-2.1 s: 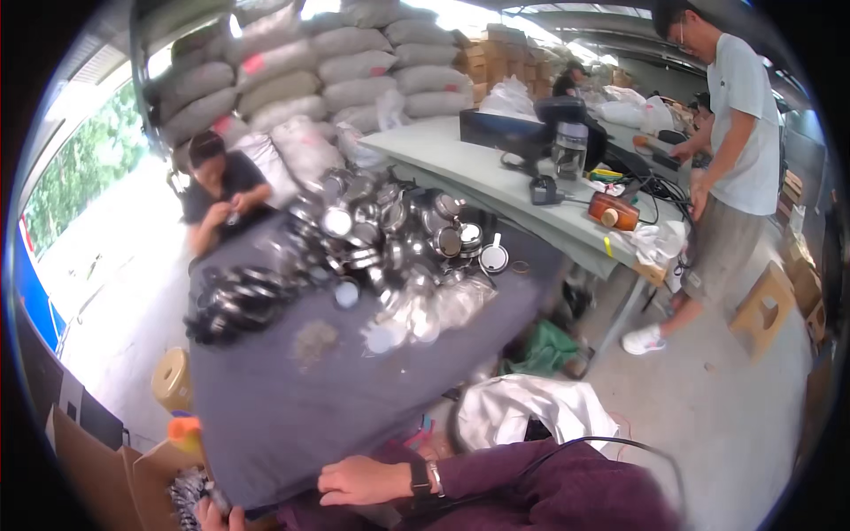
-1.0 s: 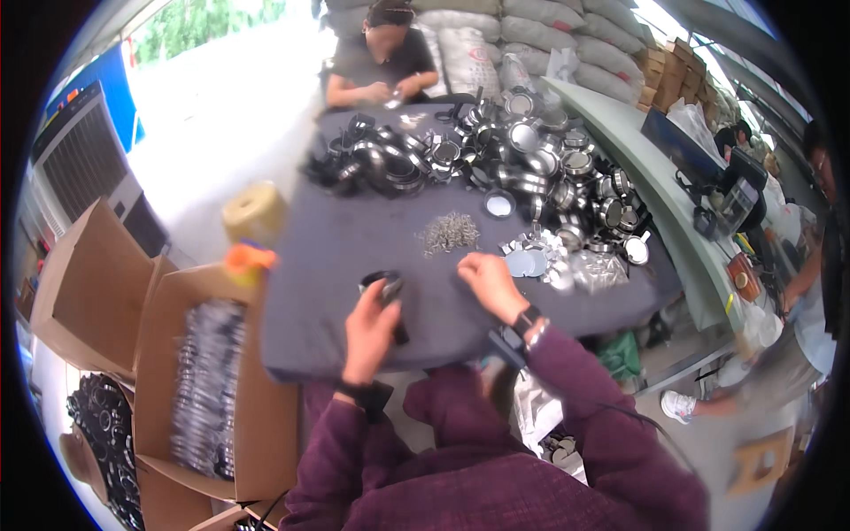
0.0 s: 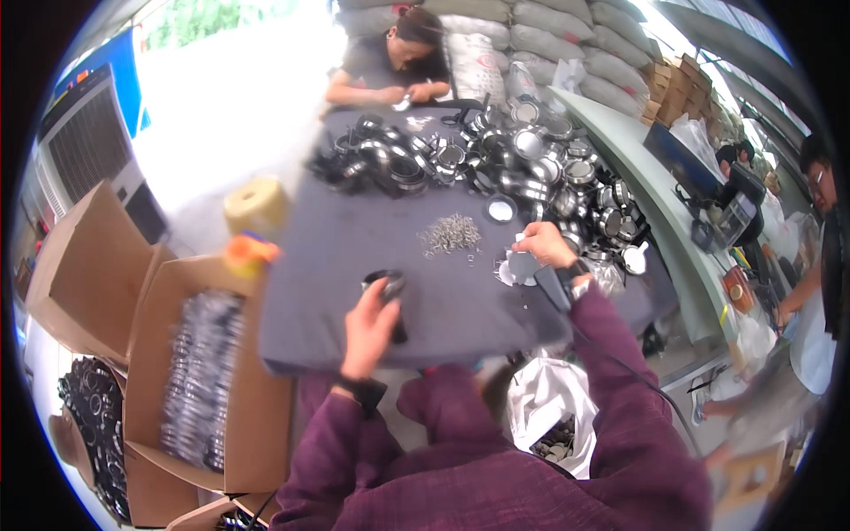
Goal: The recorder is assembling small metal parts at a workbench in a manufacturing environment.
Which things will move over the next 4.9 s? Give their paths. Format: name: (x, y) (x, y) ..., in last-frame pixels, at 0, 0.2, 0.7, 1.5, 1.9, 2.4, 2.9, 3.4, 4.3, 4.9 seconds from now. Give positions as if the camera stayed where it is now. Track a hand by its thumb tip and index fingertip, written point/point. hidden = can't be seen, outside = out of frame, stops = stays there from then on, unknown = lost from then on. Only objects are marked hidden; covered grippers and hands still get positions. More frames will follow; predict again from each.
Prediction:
round metal lid with tab: (523, 264) (514, 273) (396, 277) (397, 286) (396, 284) (394, 282) (392, 280) (396, 284) (393, 280) (390, 279)
left hand: (396, 305)/(387, 279) (394, 305)/(385, 282) (407, 307)/(372, 270) (408, 309)/(388, 277) (409, 308)/(399, 283) stops
right hand: (513, 247)/(521, 245) (515, 257)/(521, 259) (411, 280)/(412, 276) (409, 290)/(407, 285) (407, 295)/(408, 291) (411, 296)/(407, 292) (404, 294)/(407, 290) (467, 261)/(463, 258) (419, 287)/(424, 283) (401, 295)/(404, 291)

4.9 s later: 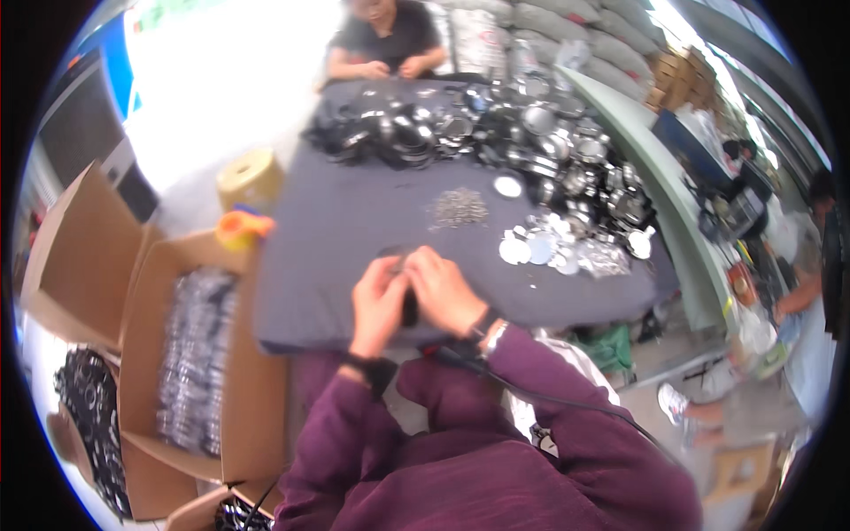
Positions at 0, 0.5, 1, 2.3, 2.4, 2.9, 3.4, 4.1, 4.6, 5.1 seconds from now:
metal ring with black handle: (404, 272) (401, 268) (401, 271) (401, 271) (401, 272) (399, 273) (398, 271) (397, 272) (383, 281) (388, 269)
left hand: (399, 274)/(400, 261) (394, 273)/(397, 262) (396, 273)/(399, 262) (396, 274)/(396, 264) (395, 275)/(396, 264) (390, 274)/(392, 265) (388, 274)/(390, 264) (384, 274)/(387, 264) (376, 277)/(380, 269) (373, 272)/(369, 269)
right hand: (408, 271)/(411, 267) (482, 246)/(483, 243) (501, 235)/(502, 237) (423, 262)/(421, 261) (419, 262)/(418, 262) (412, 263)/(410, 266) (412, 265)/(412, 271) (403, 267)/(407, 274) (391, 283)/(408, 264) (437, 273)/(434, 266)

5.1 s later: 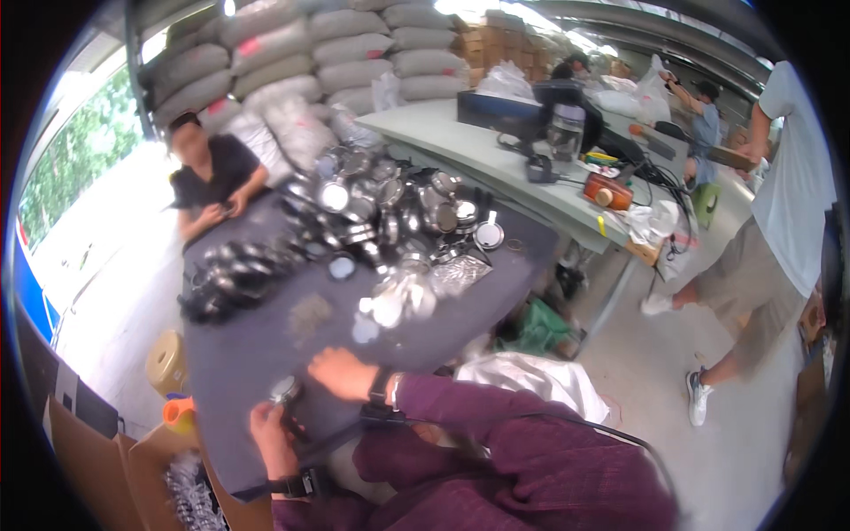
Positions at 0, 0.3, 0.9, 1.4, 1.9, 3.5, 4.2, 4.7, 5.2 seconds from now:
metal ring with black handle: (286, 397) (291, 410) (290, 409) (275, 414) (281, 413) hidden hidden hidden hidden
left hand: (275, 406)/(273, 404) (277, 414)/(279, 416) (290, 410)/(291, 412) (283, 419)/(278, 421) (286, 418)/(282, 419) outside outside unknown
right hand: (324, 378)/(321, 373) (328, 379)/(326, 377) (300, 409)/(294, 400) (280, 413)/(274, 402) (291, 397)/(293, 389) (301, 390)/(306, 393) (305, 404)/(312, 405) (298, 406)/(297, 409) (280, 462)/(278, 474)

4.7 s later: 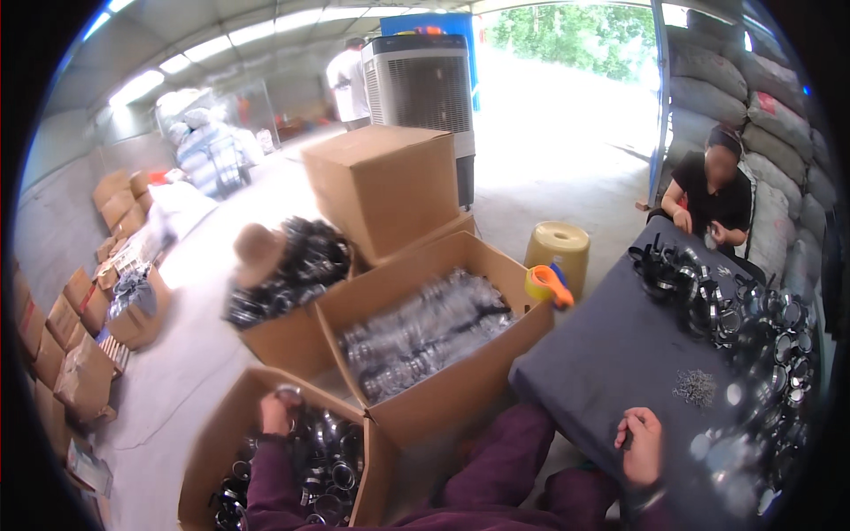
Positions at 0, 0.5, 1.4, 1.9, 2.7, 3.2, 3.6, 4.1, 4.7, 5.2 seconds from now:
metal ring with black handle: (288, 396) (571, 390) (632, 387) (629, 396) stops
round metal lid with tab: (696, 442) (696, 442) (696, 442) (681, 435) (654, 422) (647, 401) (641, 383) hidden hidden (635, 384)
left hand: (288, 396)/(292, 397) (579, 373)/(574, 381) (625, 404)/(632, 377) (629, 417)/(634, 389) (629, 413)/(634, 386) (626, 411)/(631, 377) (627, 410)/(626, 364) (627, 411)/(634, 384) (630, 410)/(637, 387) (623, 393)/(628, 386)
right hand: (632, 415)/(628, 415) (588, 422)/(571, 420) (666, 423)/(671, 420) (709, 420)/(711, 421) (638, 451)/(642, 442) (662, 434)/(665, 429) (644, 397)/(647, 395) (635, 403)/(638, 398) (637, 403)/(639, 401) (660, 394)/(658, 393)

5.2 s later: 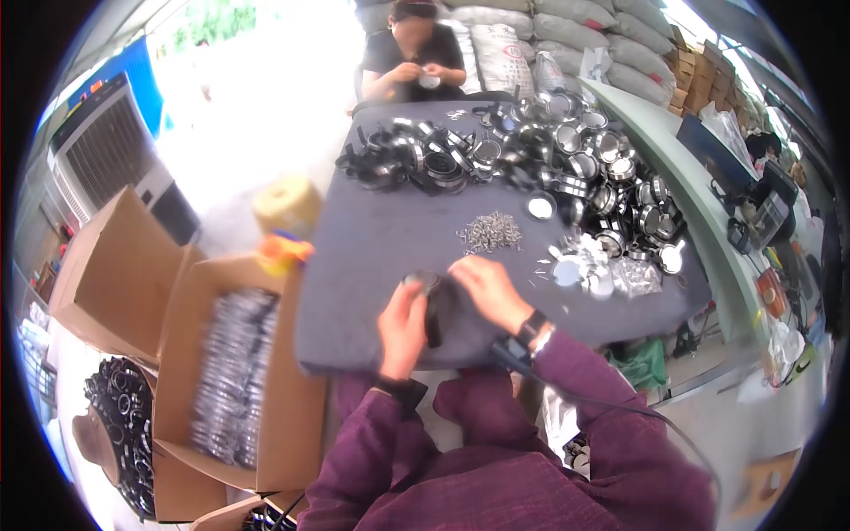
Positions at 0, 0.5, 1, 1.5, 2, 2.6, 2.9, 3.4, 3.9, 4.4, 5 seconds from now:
small metal pin: hidden hidden hidden hidden hidden hidden hidden hidden hidden (506, 285) (434, 294)
right hand: (458, 272)/(455, 272) (472, 252)/(467, 246) (484, 258)/(479, 254) (465, 255)/(466, 255) (462, 277)/(465, 273) (436, 299)/(438, 294) (428, 304)/(431, 298) (532, 284)/(533, 282) (528, 287)/(528, 284) (498, 288)/(497, 283) (441, 298)/(436, 295)

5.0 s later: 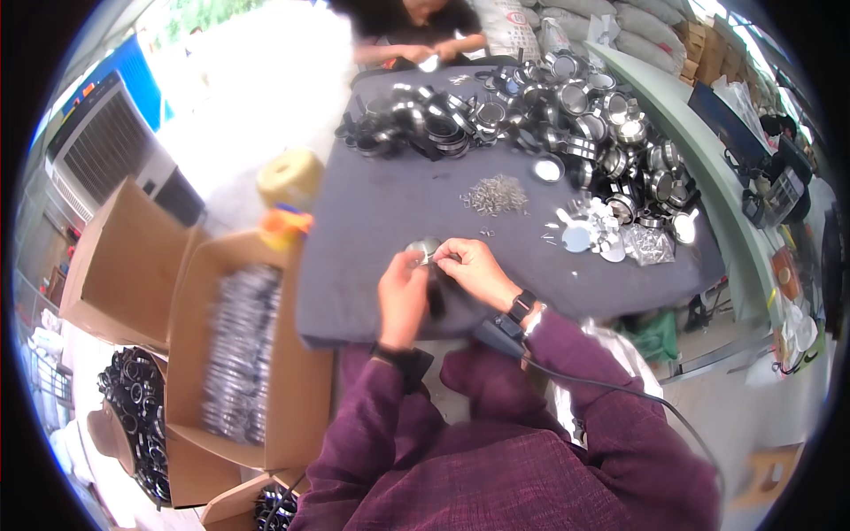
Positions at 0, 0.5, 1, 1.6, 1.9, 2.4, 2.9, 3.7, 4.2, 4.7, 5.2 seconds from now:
round metal lid with tab: (424, 250) (421, 250) (424, 254) (440, 255) (434, 251) (432, 265) hidden hidden hidden hidden (437, 265)
left hand: (421, 267)/(423, 256) (419, 265)/(420, 257) (417, 266)/(421, 256) (424, 271)/(430, 262) (420, 268)/(413, 262) (419, 275)/(418, 276) (424, 281)/(418, 278) (418, 280)/(420, 278) (421, 275)/(418, 278) (420, 274)/(417, 278) (429, 280)/(424, 281)
right hand: (442, 263)/(438, 260) (437, 258)/(435, 250) (433, 262)/(431, 250) (433, 273)/(457, 250) (475, 251)/(469, 247) (446, 281)/(444, 273) (433, 272)/(435, 259) (437, 276)/(438, 264) (440, 279)/(438, 264) (437, 276)/(435, 262) (449, 288)/(446, 275)

